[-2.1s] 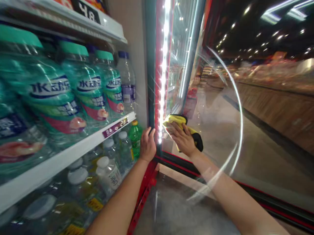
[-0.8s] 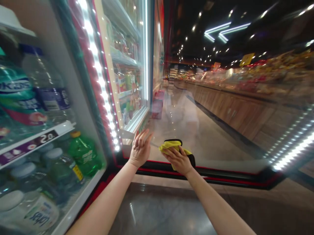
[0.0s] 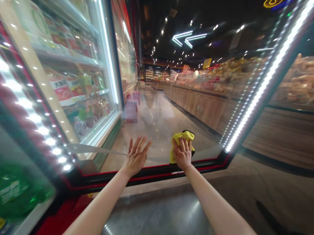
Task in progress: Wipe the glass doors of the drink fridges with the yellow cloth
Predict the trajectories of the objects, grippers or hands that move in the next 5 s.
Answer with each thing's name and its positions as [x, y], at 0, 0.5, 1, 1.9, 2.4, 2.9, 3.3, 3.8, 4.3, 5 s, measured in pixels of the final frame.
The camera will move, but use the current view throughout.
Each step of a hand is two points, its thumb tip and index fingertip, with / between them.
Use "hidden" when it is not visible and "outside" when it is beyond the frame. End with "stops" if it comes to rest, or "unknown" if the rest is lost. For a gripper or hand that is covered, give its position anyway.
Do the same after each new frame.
yellow cloth with black edge: [182, 144] [193, 146] [186, 143] [211, 143] [240, 129] [225, 145] [217, 142] [205, 142] [195, 148] [200, 146]
left hand: [144, 152]/[151, 142] [168, 145]/[177, 136] [173, 145]/[179, 135] [190, 152]/[198, 142] [203, 146]/[216, 139] [202, 148]/[214, 140] [193, 153]/[202, 143] [185, 157]/[194, 147] [173, 162]/[181, 152] [161, 163]/[170, 153]
right hand: [174, 147]/[170, 139] [188, 148]/[186, 137] [180, 148]/[178, 137] [212, 140]/[222, 133] [230, 133]/[233, 122] [221, 147]/[228, 140] [210, 146]/[215, 136] [200, 149]/[201, 137] [190, 155]/[186, 144] [193, 152]/[189, 141]

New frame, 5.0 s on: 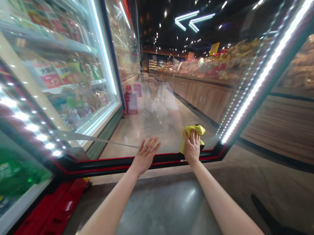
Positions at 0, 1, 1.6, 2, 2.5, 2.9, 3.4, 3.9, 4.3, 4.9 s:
yellow cloth with black edge: [193, 138] [168, 145] [162, 138] [145, 149] [130, 148] [105, 141] [87, 143] [50, 130] [64, 148] [91, 167]
left hand: [151, 153]/[160, 143] [123, 154]/[129, 141] [117, 153]/[120, 140] [110, 155]/[112, 142] [102, 158]/[99, 143] [94, 160]/[86, 145] [74, 168]/[61, 154] [49, 177]/[30, 162] [40, 184]/[25, 169] [43, 185]/[36, 169]
right hand: [186, 143]/[182, 132] [164, 150]/[154, 145] [155, 145]/[146, 138] [140, 157]/[128, 154] [126, 156]/[110, 154] [101, 150]/[81, 143] [81, 154]/[61, 147] [42, 145]/[10, 145] [58, 158]/[27, 162] [80, 178]/[67, 182]

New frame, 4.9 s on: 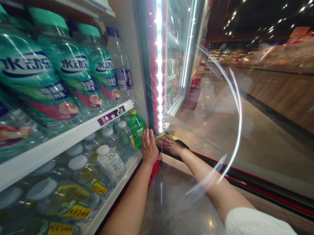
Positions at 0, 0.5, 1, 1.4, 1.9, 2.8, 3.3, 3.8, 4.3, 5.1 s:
yellow cloth with black edge: [172, 142] [176, 140] [185, 143] [223, 159] [243, 165] [290, 165] outside outside [311, 182] outside
left hand: [152, 142]/[151, 129] [153, 142]/[152, 128] [160, 141]/[160, 128] [173, 145]/[177, 132] [190, 146]/[200, 135] [219, 151]/[242, 148] [237, 160]/[266, 162] [247, 162]/[277, 163] [261, 168]/[295, 169] [260, 168]/[293, 168]
right hand: [165, 147]/[157, 145] [169, 143]/[162, 138] [180, 149]/[172, 146] [214, 161]/[202, 154] [234, 168]/[221, 162] [275, 170]/[259, 160] [298, 176]/[285, 162] outside outside outside

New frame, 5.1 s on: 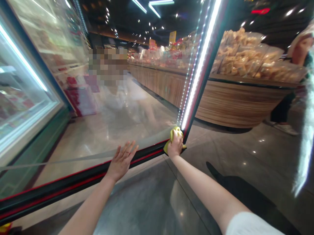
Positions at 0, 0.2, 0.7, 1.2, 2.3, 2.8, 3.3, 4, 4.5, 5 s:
yellow cloth with black edge: [175, 139] [176, 148] [166, 151] [125, 168] outside [99, 174] [164, 146] [178, 148] [161, 155] [181, 150]
left hand: [128, 159]/[137, 148] [127, 159]/[137, 148] [105, 172]/[119, 159] [73, 193]/[87, 172] outside [53, 206]/[57, 185] [127, 170]/[139, 159] [132, 167]/[145, 156] [130, 171]/[143, 159] [139, 163]/[152, 153]
right hand: [172, 142]/[172, 131] [177, 149]/[171, 142] [164, 154]/[158, 149] [116, 181]/[103, 180] outside [93, 189]/[81, 192] [164, 153]/[157, 154] [174, 147]/[169, 145] [159, 156]/[154, 154] [185, 145]/[179, 136]

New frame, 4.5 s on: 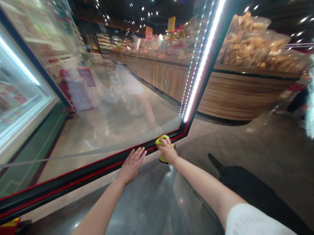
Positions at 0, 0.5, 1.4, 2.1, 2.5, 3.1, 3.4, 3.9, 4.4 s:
yellow cloth with black edge: [164, 148] [184, 143] [210, 49] [206, 59] [236, 21] outside outside hidden hidden
red-framed glass fridge door: [105, 78] [105, 78] [105, 78] outside outside outside hidden hidden hidden
left hand: [135, 164]/[147, 152] [143, 156]/[156, 146] [183, 92]/[203, 69] [210, 35]/outside [221, 33]/outside [287, 30]/outside unknown
right hand: [163, 149]/[157, 147] [188, 138]/[182, 129] [203, 58]/[205, 32] [218, 29]/[212, 23] outside outside unknown

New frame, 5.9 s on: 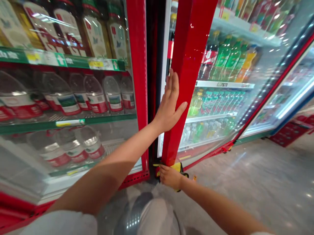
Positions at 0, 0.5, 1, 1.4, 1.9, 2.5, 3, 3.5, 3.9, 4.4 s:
yellow cloth with black edge: [173, 172] [184, 160] [184, 130] [192, 130] [181, 148] [171, 145] [172, 160] [171, 158] [188, 154] [199, 148]
red-framed glass fridge door: [218, 78] [209, 80] [193, 103] stops
left hand: [186, 103]/[178, 71] [162, 126]/[166, 113] [164, 130]/[161, 113] [158, 130]/[155, 113] [159, 151]/[161, 139] [155, 170]/[154, 158] [157, 176]/[156, 164] [160, 172]/[159, 159] [172, 164]/[175, 154] [187, 160]/[192, 153]
right hand: [161, 180]/[162, 178] [179, 153]/[181, 149] [181, 135]/[173, 133] [189, 136]/[184, 136] [179, 154]/[171, 155] [167, 153]/[159, 150] [172, 165]/[164, 169] [171, 164]/[163, 165] [188, 159]/[182, 161] [200, 153]/[194, 152]

